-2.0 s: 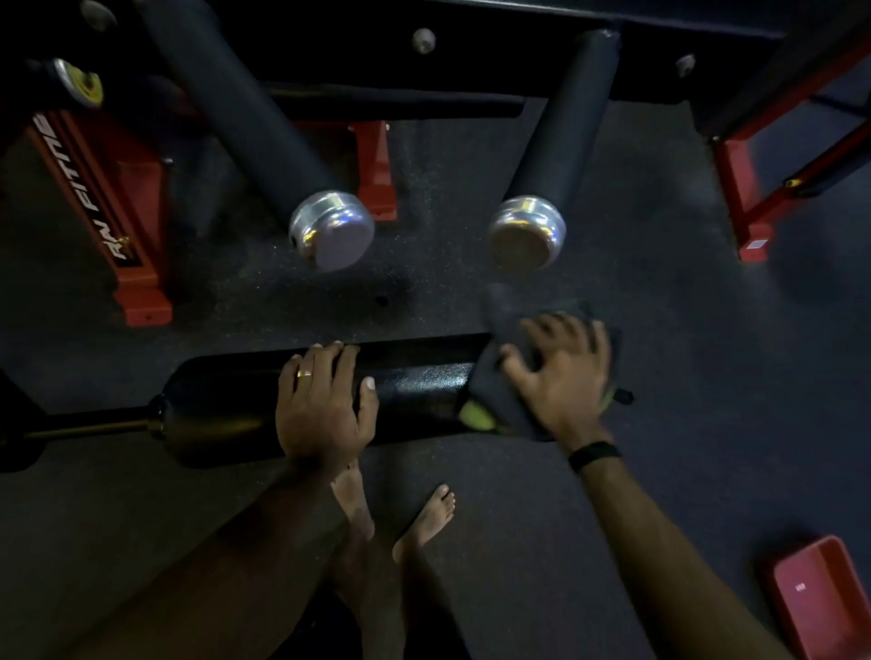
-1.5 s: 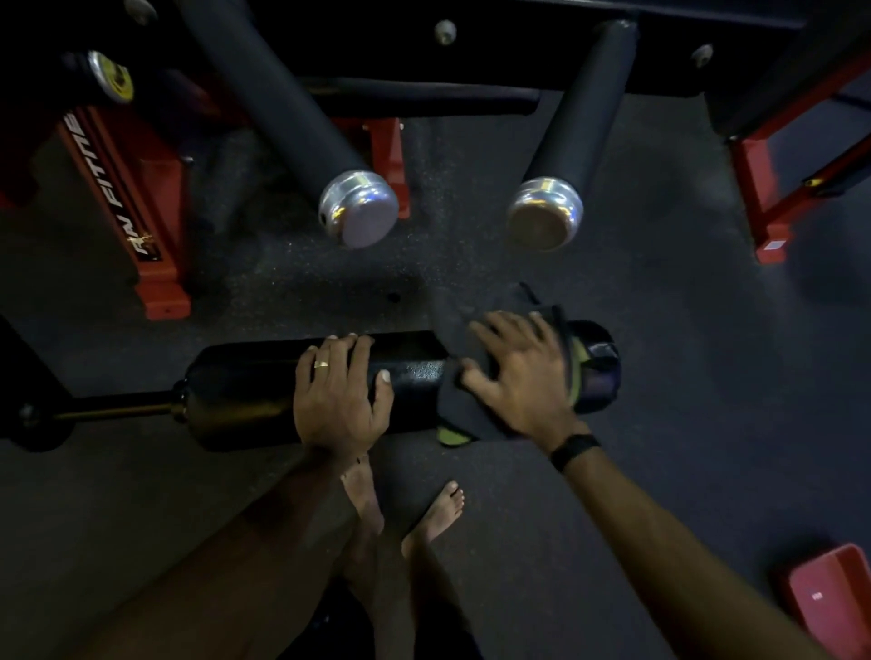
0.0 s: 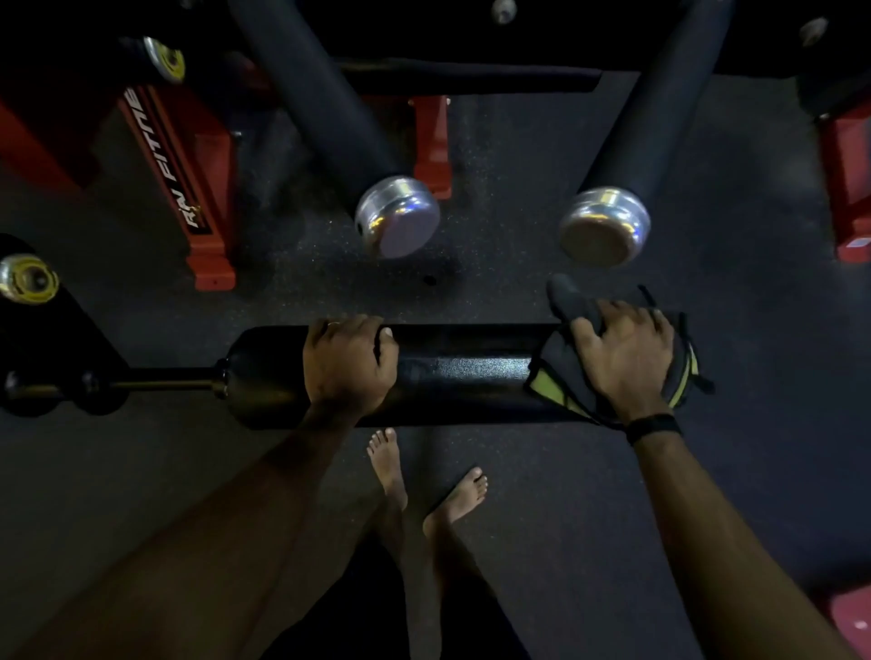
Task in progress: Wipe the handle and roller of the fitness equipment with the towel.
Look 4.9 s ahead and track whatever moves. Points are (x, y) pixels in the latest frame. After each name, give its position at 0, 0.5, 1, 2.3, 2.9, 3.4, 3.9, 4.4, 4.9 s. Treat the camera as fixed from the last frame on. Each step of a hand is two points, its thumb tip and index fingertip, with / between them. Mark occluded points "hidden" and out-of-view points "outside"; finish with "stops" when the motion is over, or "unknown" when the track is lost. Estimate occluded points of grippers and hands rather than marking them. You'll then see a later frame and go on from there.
dark grey and green towel: (612, 357) (535, 352) (595, 353) (614, 362) (613, 379) (530, 364) (606, 356) (585, 378) (511, 351)
left hand: (381, 327)/(378, 339) (381, 344)/(371, 333) (381, 347)/(372, 328) (387, 391)/(366, 352) (356, 340)/(343, 326) (357, 350)/(339, 332) (356, 359)/(333, 336) (354, 369)/(334, 341) (358, 370)/(335, 343)
right hand: (582, 320)/(591, 327) (467, 313)/(488, 316) (528, 299)/(555, 308) (589, 341)/(607, 326) (572, 403)/(586, 355) (467, 327)/(490, 323) (574, 294)/(602, 305) (551, 386)/(560, 345) (446, 308)/(469, 320)

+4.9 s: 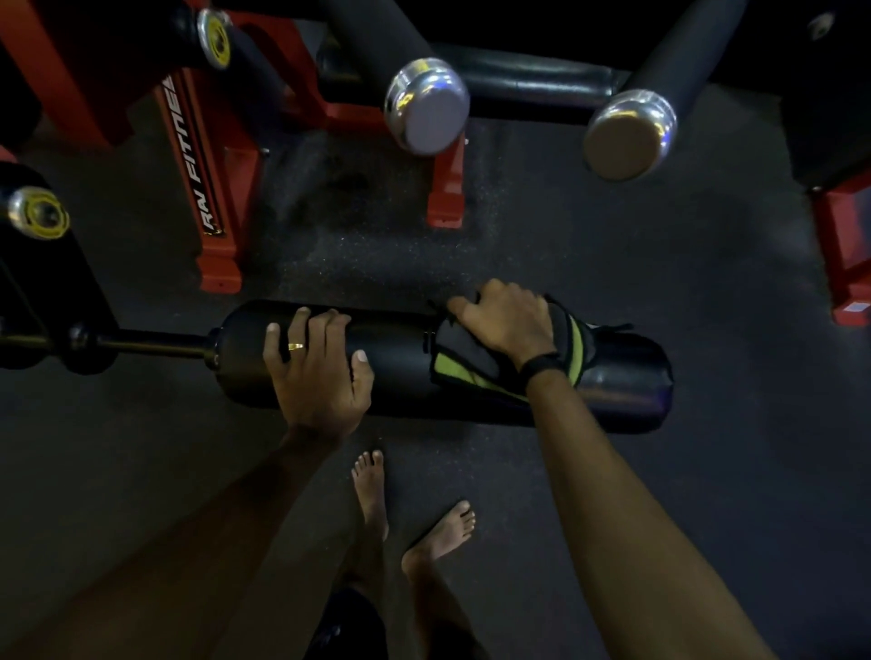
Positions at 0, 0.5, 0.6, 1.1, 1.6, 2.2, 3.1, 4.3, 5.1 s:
dark grey and green towel: (514, 347) (597, 375) (613, 370) (492, 346) (594, 350) (609, 362) (595, 352) (529, 366) (533, 365)
left hand: (356, 350)/(336, 322) (382, 307)/(360, 329) (382, 307)/(364, 326) (359, 316)/(351, 314) (361, 322)/(353, 310) (360, 328)/(352, 309) (364, 337)/(353, 311) (340, 313)/(327, 320) (335, 316)/(326, 314)
right hand: (452, 297)/(474, 313) (548, 381)/(566, 347) (583, 351)/(595, 337) (439, 300)/(460, 308) (525, 291)/(552, 309) (586, 313)/(602, 338) (535, 296)/(561, 315) (491, 397)/(507, 349) (504, 381)/(522, 345)

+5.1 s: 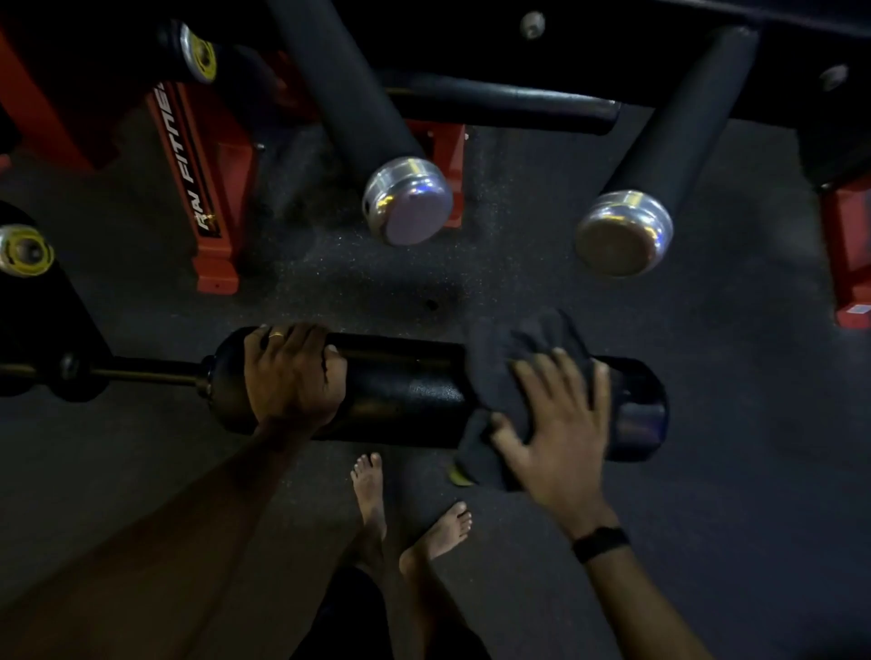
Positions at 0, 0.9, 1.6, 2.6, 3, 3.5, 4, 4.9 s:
dark grey and green towel: (528, 397) (594, 405) (509, 400) (525, 408) (624, 409) (514, 400) (543, 389) (511, 401)
left hand: (328, 346)/(319, 341) (328, 353)/(316, 333) (328, 369)/(310, 333) (350, 333)/(334, 333) (352, 347)/(336, 344) (345, 371)/(326, 342) (349, 371)/(326, 342) (347, 374)/(326, 357)
right hand: (498, 415)/(517, 374) (557, 419)/(582, 382) (470, 419)/(485, 372) (467, 442)/(486, 392) (620, 374)/(626, 372) (464, 420)/(480, 374) (491, 324)/(519, 336) (473, 364)/(486, 353)

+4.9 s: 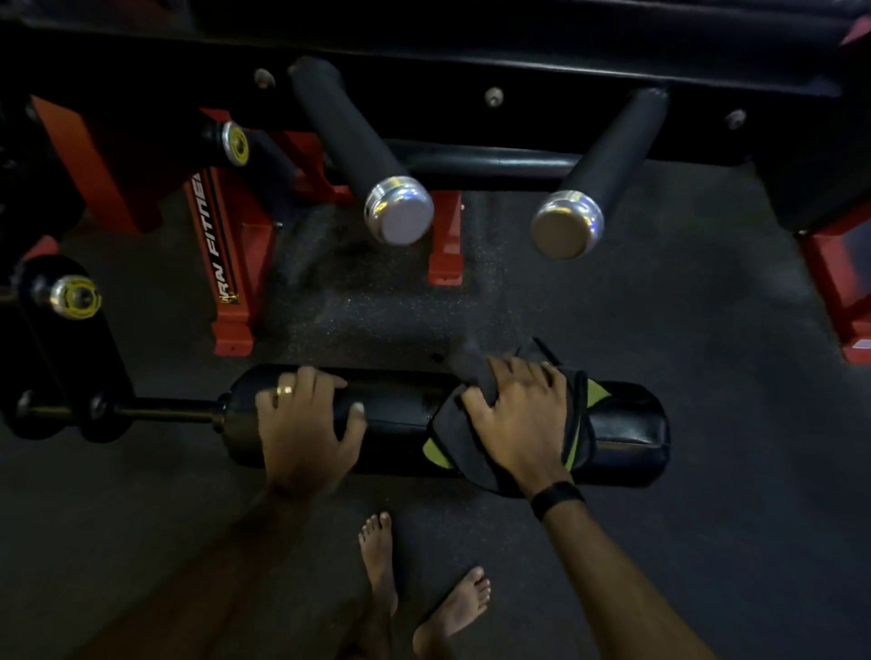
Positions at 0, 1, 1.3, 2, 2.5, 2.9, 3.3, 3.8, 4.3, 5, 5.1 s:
dark grey and green towel: (512, 422) (558, 415) (531, 423) (533, 420) (506, 412) (589, 415) (420, 410) (272, 397) (352, 404) (506, 408) (477, 406)
black padded roller: (446, 425) (446, 424) (447, 423) (450, 424) (448, 422) (449, 423) (374, 406) (330, 398) (427, 417) (394, 407) (392, 409)
left hand: (355, 400)/(336, 387) (342, 387)/(325, 378) (337, 395)/(318, 374) (337, 400)/(317, 376) (338, 397)/(318, 375) (342, 403)/(325, 378) (284, 391)/(280, 350) (195, 351)/(219, 333) (212, 314)/(242, 325) (257, 376)/(270, 364) (257, 379)/(267, 363)
right hand: (472, 386)/(485, 379) (508, 352)/(535, 372) (492, 444)/(505, 405) (497, 425)/(507, 392) (460, 422)/(476, 395) (563, 363)/(578, 386) (394, 379)/(410, 375) (220, 382)/(256, 369) (317, 392)/(339, 373) (487, 377)/(499, 387) (451, 373)/(461, 373)

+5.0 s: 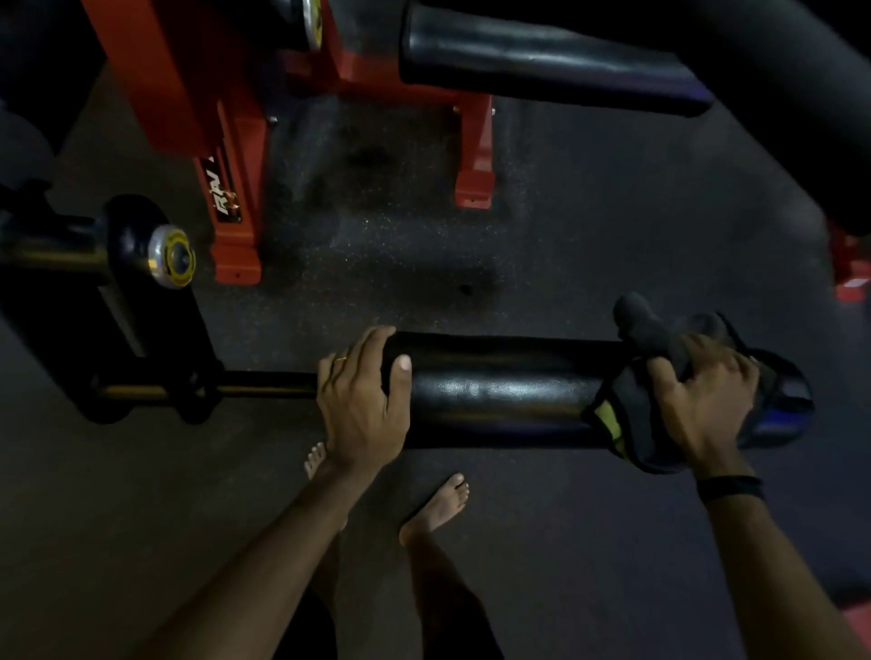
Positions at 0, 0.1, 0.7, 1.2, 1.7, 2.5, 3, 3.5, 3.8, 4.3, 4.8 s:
dark grey and green towel: (678, 389) (653, 389) (611, 395) (627, 392) (613, 398) (458, 394) (702, 400) (458, 389) (684, 396) (464, 388) (665, 388)
left hand: (399, 354)/(392, 333) (398, 357)/(390, 332) (398, 304)/(400, 329) (398, 349)/(397, 334) (365, 318)/(381, 329) (349, 351)/(376, 356) (386, 344)/(393, 334) (366, 348)/(374, 362) (387, 314)/(394, 330) (392, 369)/(384, 347) (391, 316)/(399, 354)
right hand: (659, 356)/(659, 362) (623, 352)/(619, 347) (591, 384)/(603, 355) (587, 353)/(593, 352) (588, 381)/(598, 359) (417, 393)/(430, 351) (684, 348)/(687, 373) (400, 356)/(414, 338) (684, 368)/(679, 367) (416, 344)/(420, 347) (676, 341)/(675, 357)

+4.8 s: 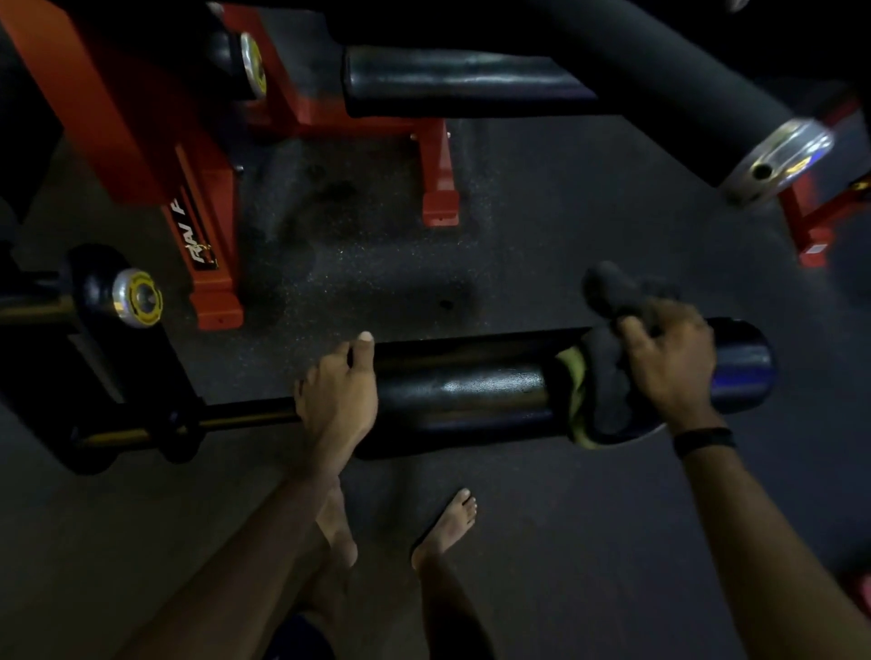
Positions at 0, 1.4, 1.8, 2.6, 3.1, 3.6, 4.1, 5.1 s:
dark grey and green towel: (629, 362) (556, 372) (439, 391) (444, 386) (599, 371) (527, 373) (466, 386) (436, 384)
black padded roller: (544, 386) (530, 389) (545, 379) (535, 384) (535, 386) (518, 390) (522, 386) (532, 384)
left hand: (360, 330)/(372, 365) (361, 380)/(355, 346) (319, 316)/(350, 319) (355, 376)/(355, 351) (357, 332)/(367, 350) (356, 346)/(368, 347) (320, 355)/(343, 336) (342, 345)/(358, 344)
right hand: (629, 316)/(634, 332) (505, 320)/(520, 332) (400, 365)/(410, 345) (391, 347)/(405, 348) (594, 342)/(610, 343) (479, 331)/(500, 338) (430, 353)/(446, 344) (383, 352)/(404, 352)

